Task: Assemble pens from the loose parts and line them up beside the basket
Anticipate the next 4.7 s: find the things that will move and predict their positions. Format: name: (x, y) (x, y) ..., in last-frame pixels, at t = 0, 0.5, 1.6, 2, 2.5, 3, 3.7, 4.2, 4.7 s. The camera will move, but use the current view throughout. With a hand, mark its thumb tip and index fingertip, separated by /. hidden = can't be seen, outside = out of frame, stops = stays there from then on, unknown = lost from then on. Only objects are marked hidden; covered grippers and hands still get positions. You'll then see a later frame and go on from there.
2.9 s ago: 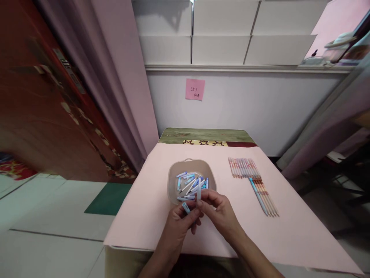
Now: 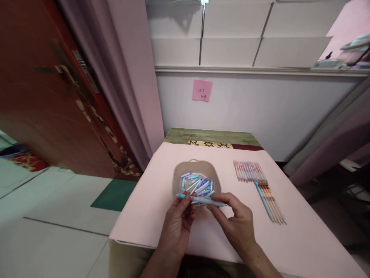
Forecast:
turquoise pen grip section: (184, 197) (185, 192) (188, 169) (193, 162) (203, 155) (195, 154) (184, 153) (171, 162) (183, 165)
pale blue pen barrel: (210, 202) (208, 200) (207, 174) (210, 171) (214, 166) (208, 163) (195, 162) (173, 182) (179, 186)
left hand: (191, 196)/(190, 194) (192, 193)/(194, 192) (198, 170)/(197, 170) (201, 164)/(200, 164) (212, 156)/(212, 160) unknown
right hand: (212, 206)/(213, 201) (206, 203)/(208, 203) (210, 178)/(211, 177) (213, 173)/(213, 175) (219, 168)/(216, 173) (211, 166)/(209, 169) (198, 164)/(196, 170) (210, 175)/(211, 178) (203, 181)/(204, 184)

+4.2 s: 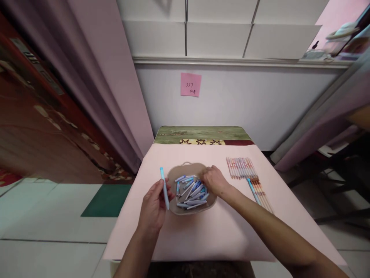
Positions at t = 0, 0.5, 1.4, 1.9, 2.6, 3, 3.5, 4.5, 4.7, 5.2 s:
turquoise pen grip section: (162, 175) (176, 178) (194, 175) (195, 179) (178, 170) (185, 178) (181, 197) (209, 186) (198, 190) (190, 193)
pale blue pen barrel: (166, 198) (174, 202) hidden hidden (185, 194) (194, 198) (190, 217) (213, 203) (207, 204) (204, 215)
left hand: (164, 181)/(166, 180) (178, 185)/(180, 184) (190, 185)/(190, 184) (192, 187)/(192, 186) (185, 181)/(184, 178) (194, 190)/(191, 186) (178, 194)/(179, 187) (194, 190)/(190, 183) (200, 195)/(205, 194) (197, 198)/(197, 195)
right hand: (205, 180)/(206, 182) (198, 186)/(200, 188) (199, 167)/(196, 164) (199, 171)/(195, 169) (198, 185)/(199, 186) (197, 208)/(196, 206) (195, 227)/(196, 228) (215, 212)/(215, 215) (210, 211)/(210, 214) (204, 209)/(201, 222)

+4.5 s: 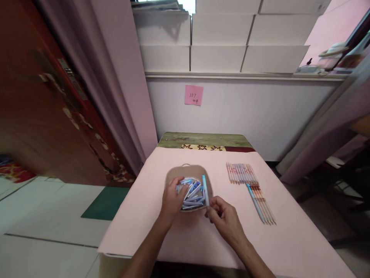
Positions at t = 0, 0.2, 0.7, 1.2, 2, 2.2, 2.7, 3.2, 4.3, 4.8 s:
turquoise pen grip section: (204, 183) (193, 185) (185, 188) (181, 186) (178, 184) (181, 187) (182, 188) (175, 188) (179, 188) (182, 201)
pale blue pen barrel: (207, 200) (201, 199) (197, 209) (193, 197) (207, 201) (207, 192) (204, 187) hidden hidden hidden
left hand: (189, 185)/(187, 179) (194, 188)/(199, 189) (191, 192)/(192, 190) (188, 188)/(188, 186) (184, 184)/(185, 183) (185, 185)/(186, 184) (183, 188)/(184, 185) (182, 190)/(183, 187) (179, 189)/(180, 186) (187, 199)/(187, 201)
right hand: (208, 208)/(209, 212) (203, 205)/(204, 209) (197, 203)/(194, 217) (195, 200)/(198, 207) (203, 199)/(204, 205) (209, 194)/(207, 198) (205, 188)/(203, 190) (190, 187)/(189, 190) (191, 189)/(192, 194) (187, 203)/(191, 209)

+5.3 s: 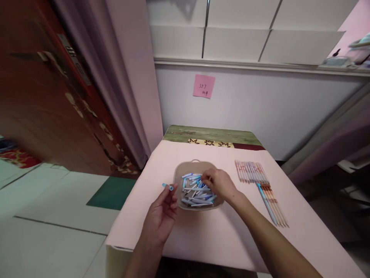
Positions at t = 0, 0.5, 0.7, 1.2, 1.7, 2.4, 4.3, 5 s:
turquoise pen grip section: (168, 187) (167, 187) (168, 187) (172, 185) (188, 186) (203, 200) (180, 189) (196, 201)
left hand: (170, 188)/(171, 184) (169, 188)/(170, 186) (170, 188)/(171, 186) (175, 186)/(175, 184) (188, 187)/(190, 184) (204, 200)/(204, 199) (179, 192)/(181, 189) (197, 200)/(198, 198)
right hand: (206, 180)/(203, 181) (190, 182)/(186, 182) (190, 180)/(189, 180) (185, 183)/(186, 182) (207, 184)/(208, 185) (211, 205)/(209, 200) (186, 190)/(189, 194) (203, 204)/(202, 206)

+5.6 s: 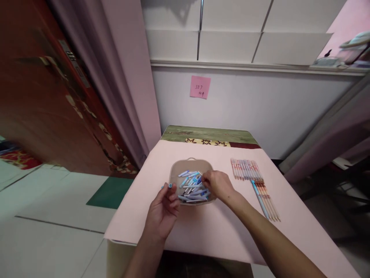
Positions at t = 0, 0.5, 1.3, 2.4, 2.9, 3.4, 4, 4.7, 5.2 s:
turquoise pen grip section: (169, 185) (170, 184) (177, 185) (182, 185) (182, 184) (185, 185) (181, 185) stops
pale blue pen barrel: hidden (196, 181) (206, 196) (206, 196) (206, 196) (204, 202) stops
left hand: (169, 186)/(169, 186) (172, 183)/(171, 183) (186, 185)/(187, 186) (192, 188)/(192, 187) stops
right hand: (207, 182)/(204, 183) (200, 185)/(200, 183) (211, 200)/(206, 194) (209, 200)/(209, 189) (209, 201)/(209, 194) (212, 200)/(208, 203) (208, 203)/(210, 195) (207, 204)/(207, 197) (205, 205)/(207, 199)

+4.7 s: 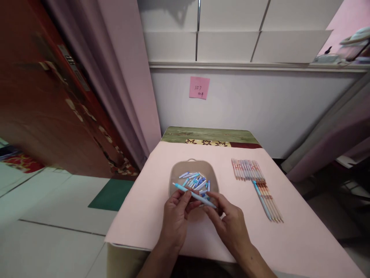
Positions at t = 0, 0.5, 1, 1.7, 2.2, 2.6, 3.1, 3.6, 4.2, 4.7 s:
turquoise pen grip section: (181, 188) (182, 188) (184, 188) (214, 179) (218, 178) (215, 183) (200, 190) (192, 195) (196, 197) (252, 183)
pale blue pen barrel: (204, 201) (206, 202) (203, 203) (220, 198) (226, 197) (223, 201) (209, 207) (202, 212) (204, 211) (257, 198)
left hand: (193, 192)/(193, 190) (192, 191)/(194, 190) (194, 192)/(196, 193) (193, 178)/(193, 177) unknown
right hand: (208, 206)/(208, 199) (206, 207)/(207, 201) (204, 210)/(203, 207) (220, 203)/(218, 206) (227, 201)/(224, 205) (225, 206)/(222, 211) (213, 215)/(211, 220) (204, 220)/(202, 222) (205, 218)/(207, 219) (258, 204)/(259, 206)

